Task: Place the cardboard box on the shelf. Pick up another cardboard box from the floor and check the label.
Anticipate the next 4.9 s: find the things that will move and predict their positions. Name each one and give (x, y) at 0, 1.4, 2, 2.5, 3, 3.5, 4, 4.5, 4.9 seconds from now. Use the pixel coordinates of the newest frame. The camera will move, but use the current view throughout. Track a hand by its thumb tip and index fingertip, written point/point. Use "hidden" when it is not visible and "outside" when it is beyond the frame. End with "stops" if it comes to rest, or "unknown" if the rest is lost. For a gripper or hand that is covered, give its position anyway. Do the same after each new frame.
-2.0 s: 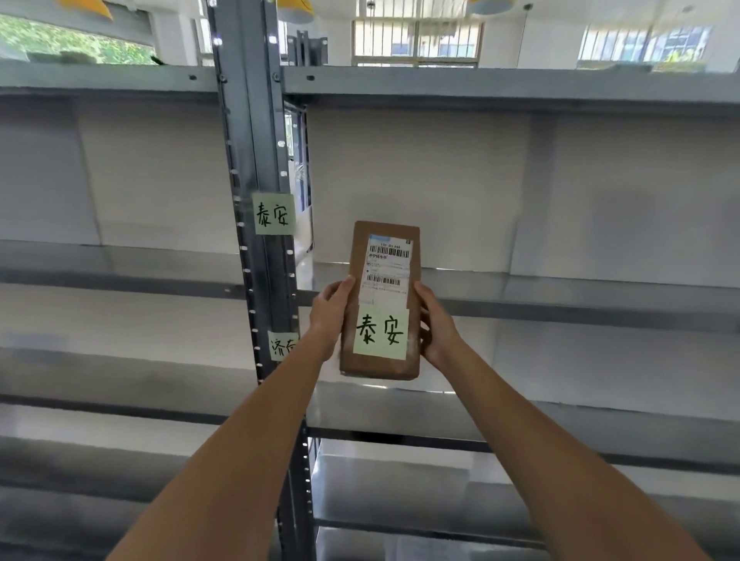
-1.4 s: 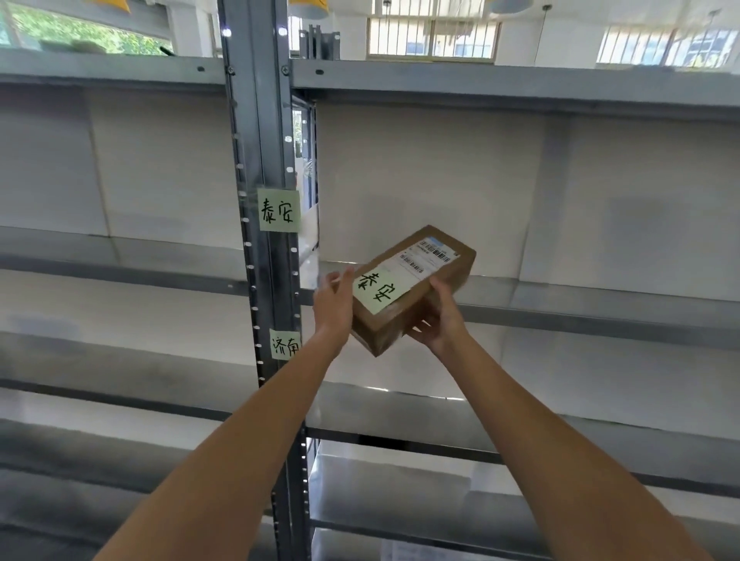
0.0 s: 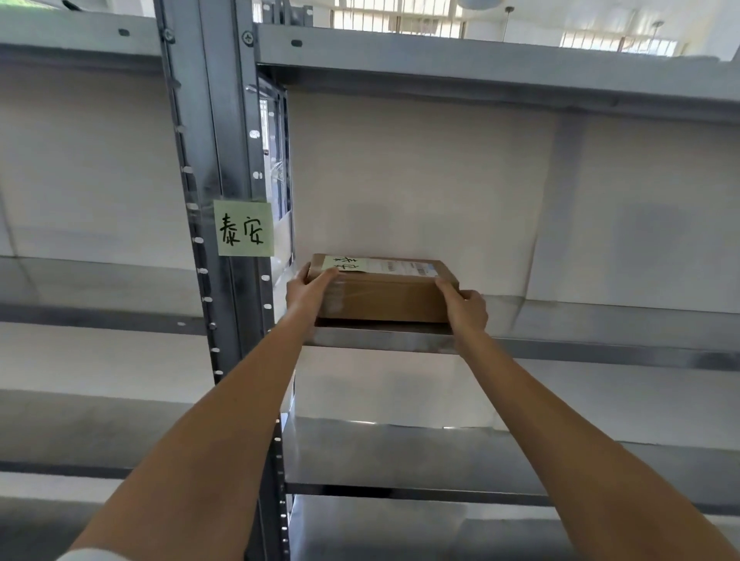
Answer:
left hand: (338, 267)/(313, 262) (568, 307)/(558, 263) outside outside outside unknown
right hand: (441, 275)/(457, 290) (633, 324)/(666, 307) outside unknown

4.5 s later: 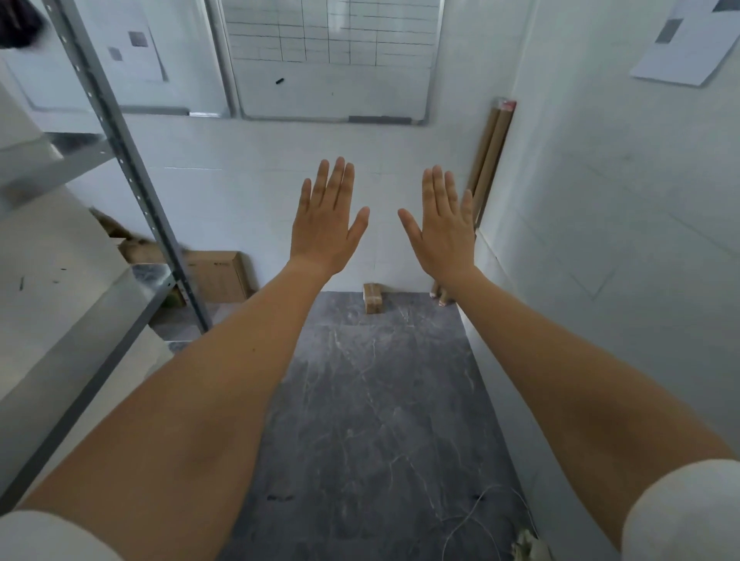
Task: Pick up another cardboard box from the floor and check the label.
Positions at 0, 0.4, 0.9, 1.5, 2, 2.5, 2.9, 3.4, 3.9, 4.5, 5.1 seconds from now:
left hand: (362, 209)/(342, 165) (374, 177)/(359, 144) (375, 154)/(364, 130) (369, 138)/(361, 120) (375, 129)/(367, 115) (371, 128)/(365, 116) (371, 147)/(364, 138) (367, 207)/(360, 204) (363, 273)/(355, 274) (368, 294)/(366, 296) (365, 293)/(364, 295)
right hand: (403, 211)/(433, 173) (405, 182)/(427, 151) (402, 160)/(419, 138) (388, 143)/(402, 127) (391, 135)/(402, 121) (386, 132)/(395, 120) (385, 148)/(392, 139) (381, 212)/(386, 207) (376, 280)/(379, 275) (374, 293)/(376, 297) (376, 290)/(374, 294)

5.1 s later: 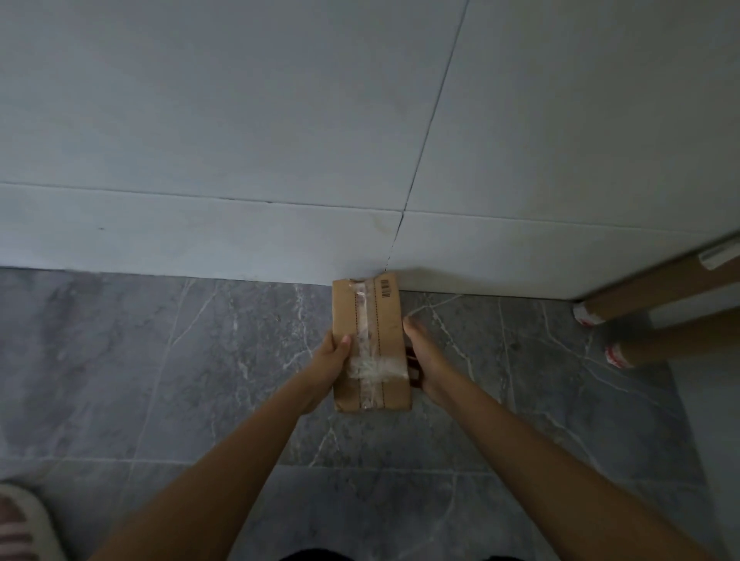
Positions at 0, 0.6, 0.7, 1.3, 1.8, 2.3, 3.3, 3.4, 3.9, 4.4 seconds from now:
taped cardboard box labeled 济南: (370, 344) (571, 327) hidden hidden hidden hidden hidden hidden hidden hidden
left hand: (350, 336)/(349, 330) (387, 251)/(385, 250) unknown
right hand: (400, 317)/(391, 324) (651, 185)/(548, 277) unknown

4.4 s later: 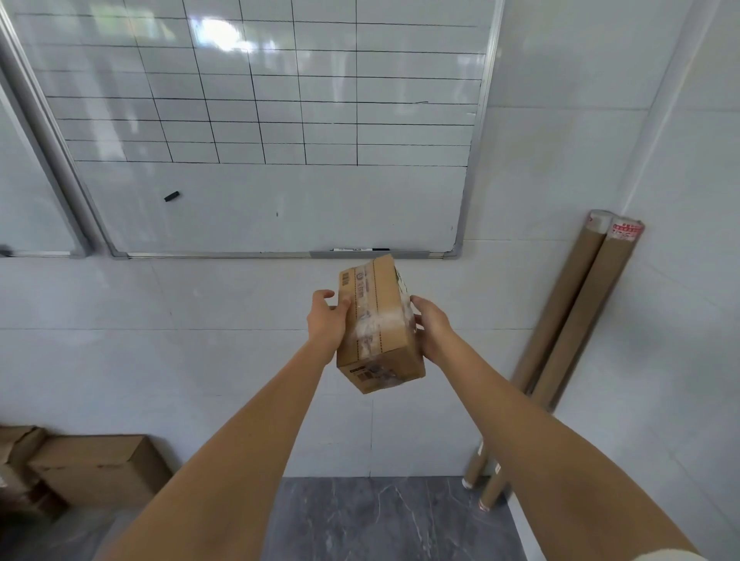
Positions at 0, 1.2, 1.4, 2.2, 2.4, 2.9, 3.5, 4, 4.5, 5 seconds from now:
taped cardboard box labeled 济南: (379, 324) (389, 339) (388, 342) (384, 313) (379, 326) (368, 312) (366, 309) (384, 267) (390, 203) (395, 203)
left hand: (345, 294)/(334, 292) (375, 296)/(396, 320) (376, 297)/(397, 321) (353, 300)/(341, 312) (344, 305)/(340, 319) (335, 292)/(309, 321) (357, 292)/(351, 294) (374, 266)/(358, 247) (355, 204)/(357, 187) (358, 211)/(356, 189)
right hand: (413, 298)/(402, 304) (424, 278)/(410, 309) (422, 283)/(412, 311) (432, 285)/(431, 311) (438, 282)/(431, 315) (414, 284)/(407, 304) (400, 286)/(381, 319) (407, 252)/(379, 261) (423, 201)/(399, 195) (431, 202)/(407, 199)

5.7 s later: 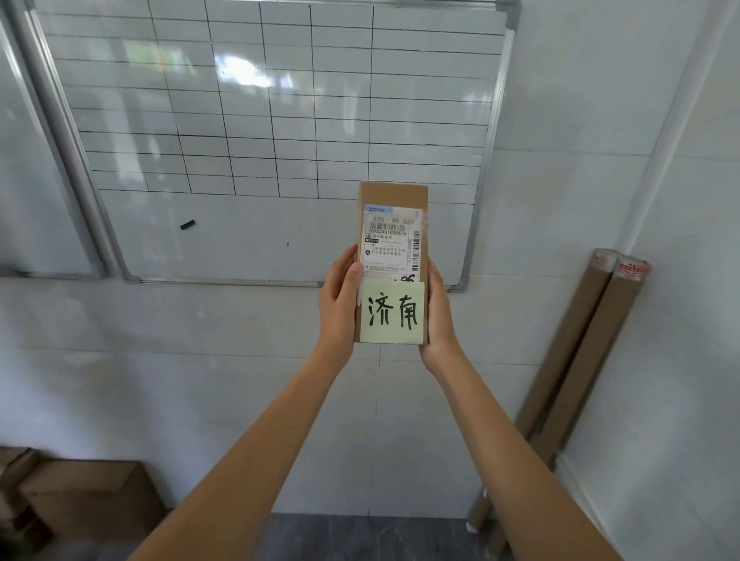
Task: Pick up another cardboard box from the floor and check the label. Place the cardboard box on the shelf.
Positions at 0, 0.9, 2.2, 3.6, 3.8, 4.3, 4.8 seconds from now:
taped cardboard box labeled 济南: (392, 263) (291, 284) outside hidden hidden hidden hidden
left hand: (359, 265)/(360, 249) (258, 275)/(264, 267) outside unknown
right hand: (423, 261)/(395, 260) (297, 284)/(300, 278) outside unknown

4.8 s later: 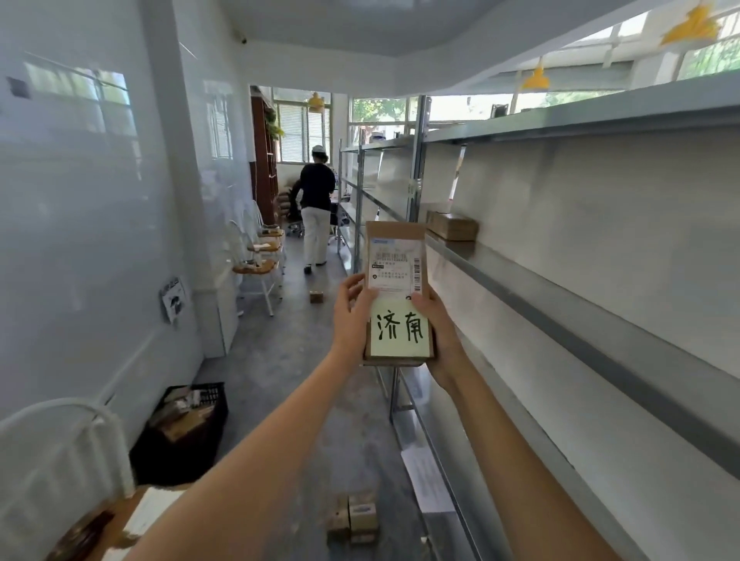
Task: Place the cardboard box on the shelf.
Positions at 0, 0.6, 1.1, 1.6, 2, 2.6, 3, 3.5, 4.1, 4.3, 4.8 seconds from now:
taped cardboard box labeled 济南: (397, 294) (330, 256) (330, 241) (311, 231) (300, 222) (313, 210) (333, 216) (371, 222) (399, 227) (397, 228) (388, 234)
left hand: (374, 289)/(367, 279) (312, 253)/(308, 245) (316, 239)/(313, 231) (298, 228)/(295, 223) (289, 220)/(287, 217) (305, 207)/(304, 204) (326, 213)/(326, 210) (364, 216)/(367, 216) (395, 222)/(399, 221) (393, 222)/(398, 221) (386, 228)/(391, 227)
right hand: (405, 298)/(405, 285) (338, 258)/(342, 248) (337, 240)/(341, 238) (318, 230)/(319, 227) (304, 220)/(305, 220) (314, 205)/(320, 208) (335, 212)/(342, 216) (372, 220)/(379, 224) (399, 224)/(408, 228) (396, 226)/(406, 229) (386, 231)/(399, 238)

